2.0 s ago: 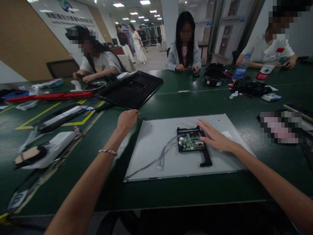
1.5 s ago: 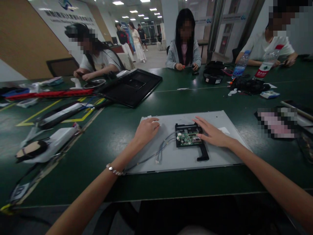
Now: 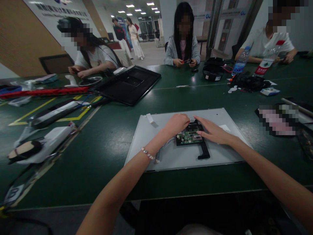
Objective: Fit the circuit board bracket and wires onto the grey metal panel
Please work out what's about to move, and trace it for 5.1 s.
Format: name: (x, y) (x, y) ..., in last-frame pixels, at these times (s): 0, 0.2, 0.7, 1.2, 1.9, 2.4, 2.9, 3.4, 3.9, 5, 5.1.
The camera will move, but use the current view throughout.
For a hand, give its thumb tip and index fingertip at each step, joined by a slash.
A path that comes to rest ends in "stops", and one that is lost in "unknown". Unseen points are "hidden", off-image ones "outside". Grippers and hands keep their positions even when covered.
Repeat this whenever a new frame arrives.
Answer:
long white tape strip: (151, 120) (151, 120) (151, 120) (151, 120) (150, 120) (150, 120) (150, 120) (152, 112) (163, 140) (165, 143) (165, 144)
left hand: (188, 123)/(188, 124) (188, 122)/(187, 124) (186, 118)/(187, 117) unknown
right hand: (198, 133)/(194, 116) (198, 133)/(193, 116) (198, 133)/(193, 116) (200, 128)/(191, 121) (196, 130)/(187, 124) (195, 130)/(188, 124) (199, 128)/(191, 118) (200, 129)/(193, 118) (198, 134)/(190, 120) (177, 181)/(169, 159) (183, 178)/(175, 155)

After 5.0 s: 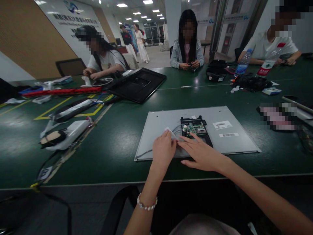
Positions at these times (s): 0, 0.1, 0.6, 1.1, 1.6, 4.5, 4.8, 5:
grey metal panel: (193, 133) (193, 133) (193, 133) (185, 132) (159, 129) (141, 126) stops
long white tape strip: (171, 134) (171, 134) (170, 134) (128, 104) stops
left hand: (174, 139)/(172, 134) (175, 140)/(172, 134) (172, 136)/(169, 126) (191, 157)/(196, 148) (192, 157)/(195, 152) (133, 107)/(135, 105) (137, 110)/(139, 108) (139, 110)/(140, 107)
right hand: (182, 164)/(176, 146) (188, 161)/(181, 142) (243, 134)/(243, 122) (229, 142)/(221, 129) (195, 143)/(186, 132) (171, 140)/(164, 131) stops

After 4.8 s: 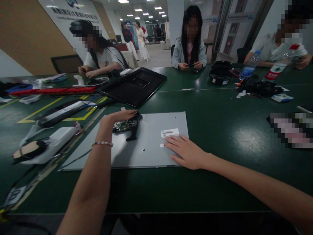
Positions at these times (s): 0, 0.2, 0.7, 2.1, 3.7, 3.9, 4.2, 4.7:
grey metal panel: (135, 140) (135, 140) (135, 140) (145, 145) (191, 149) (191, 149) (194, 150) (194, 150)
black circuit board bracket with wires: (127, 124) (127, 124) (127, 124) (127, 124) (127, 124) (127, 124) (127, 124) (182, 132)

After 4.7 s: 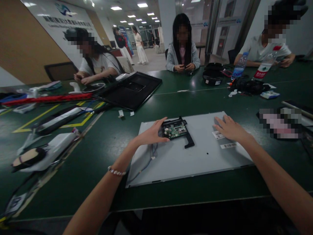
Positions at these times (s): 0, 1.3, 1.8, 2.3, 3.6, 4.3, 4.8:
black circuit board bracket with wires: (175, 129) (192, 138) stops
short white tape strip: (132, 114) (132, 114) hidden hidden (195, 125) stops
left hand: (168, 140)/(168, 117) (157, 128)/(158, 116) unknown
right hand: (216, 125)/(216, 118) (200, 145)/(193, 123) (200, 146)/(193, 123) (200, 145)/(194, 123) (200, 145)/(196, 122) (201, 141)/(195, 124) (200, 140)/(196, 122)

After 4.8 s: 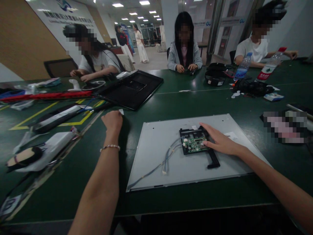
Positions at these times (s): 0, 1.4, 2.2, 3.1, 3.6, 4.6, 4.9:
grey metal panel: (193, 149) (193, 149) (193, 149) (193, 149) (193, 149) (162, 147) (150, 147)
long white tape strip: (121, 112) (169, 150) (170, 155) (174, 155) (173, 154) (104, 146) (104, 146)
left hand: (122, 114)/(121, 115) (175, 161)/(177, 156) (167, 162)/(170, 152) (175, 160)/(176, 154) (167, 159)/(165, 147) (144, 167)/(139, 158) (145, 168)/(141, 158)
right hand: (204, 143)/(200, 123) (185, 163)/(173, 153) (179, 161)/(175, 162) (201, 197)/(189, 172) (242, 144)/(234, 130) (201, 147)/(195, 134) (187, 146)/(184, 133)

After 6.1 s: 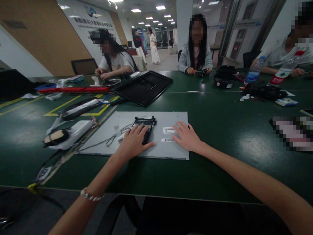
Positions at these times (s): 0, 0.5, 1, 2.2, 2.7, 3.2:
black circuit board bracket with wires: (143, 127) (137, 119) stops
left hand: (153, 142)/(148, 126) (147, 127)/(142, 117) (121, 133)/(120, 131) (140, 112)/(142, 110) unknown

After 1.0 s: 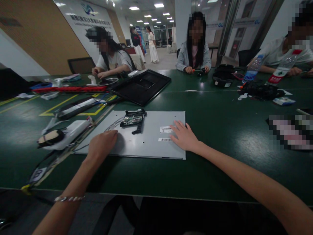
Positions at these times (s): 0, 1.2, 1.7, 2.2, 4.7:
left hand: (117, 133)/(117, 131) (137, 112)/(140, 109) unknown
right hand: (170, 136)/(170, 126) (169, 135)/(170, 125) (169, 135)/(169, 125) (170, 137)/(170, 126) (198, 117)/(194, 114)

